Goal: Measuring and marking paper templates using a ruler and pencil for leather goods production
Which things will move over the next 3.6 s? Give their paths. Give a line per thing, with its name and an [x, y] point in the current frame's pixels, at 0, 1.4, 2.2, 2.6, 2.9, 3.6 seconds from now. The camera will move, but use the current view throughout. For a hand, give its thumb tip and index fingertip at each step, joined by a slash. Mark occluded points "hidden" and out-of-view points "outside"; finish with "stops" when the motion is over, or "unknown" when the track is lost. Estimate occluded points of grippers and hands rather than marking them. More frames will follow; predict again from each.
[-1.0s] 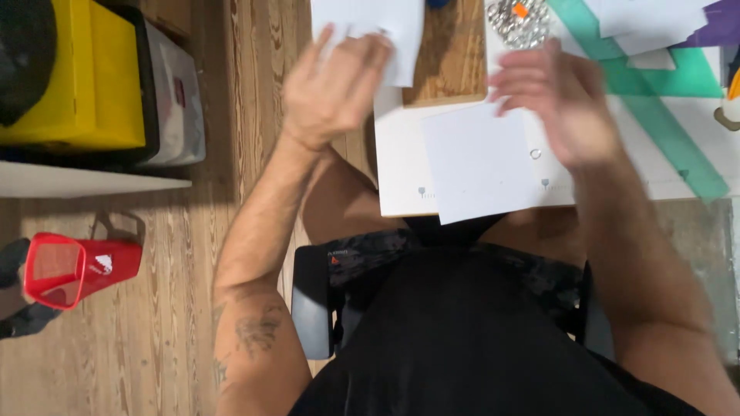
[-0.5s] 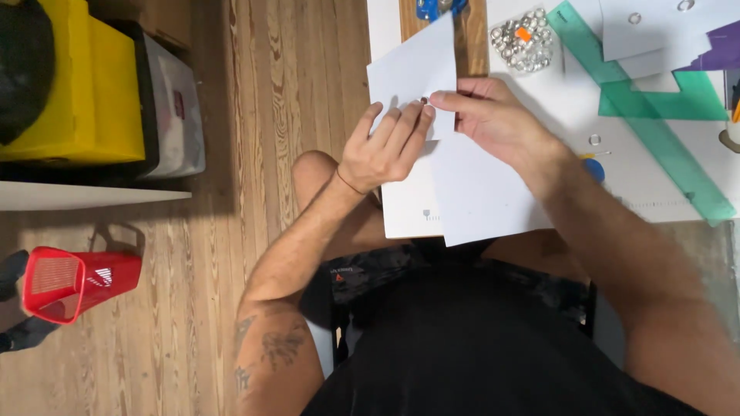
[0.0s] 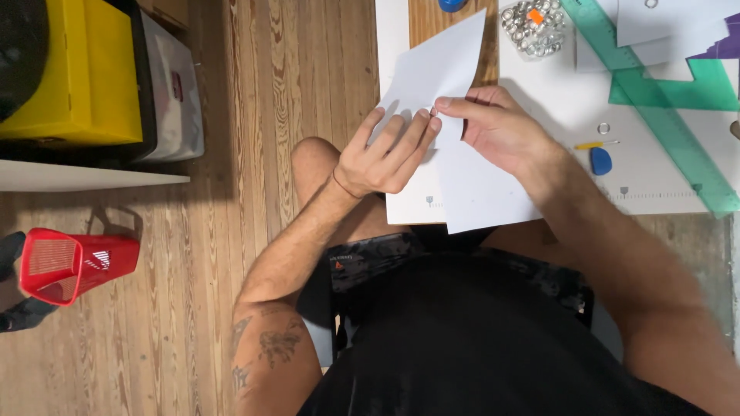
white paper sheet with a punched hole: [434, 79] [490, 72] outside outside outside outside
left hand: [427, 133]/[434, 121] [449, 106]/[407, 58] outside outside outside outside
right hand: [437, 96]/[438, 105] [491, 115]/[478, 118] outside outside outside outside

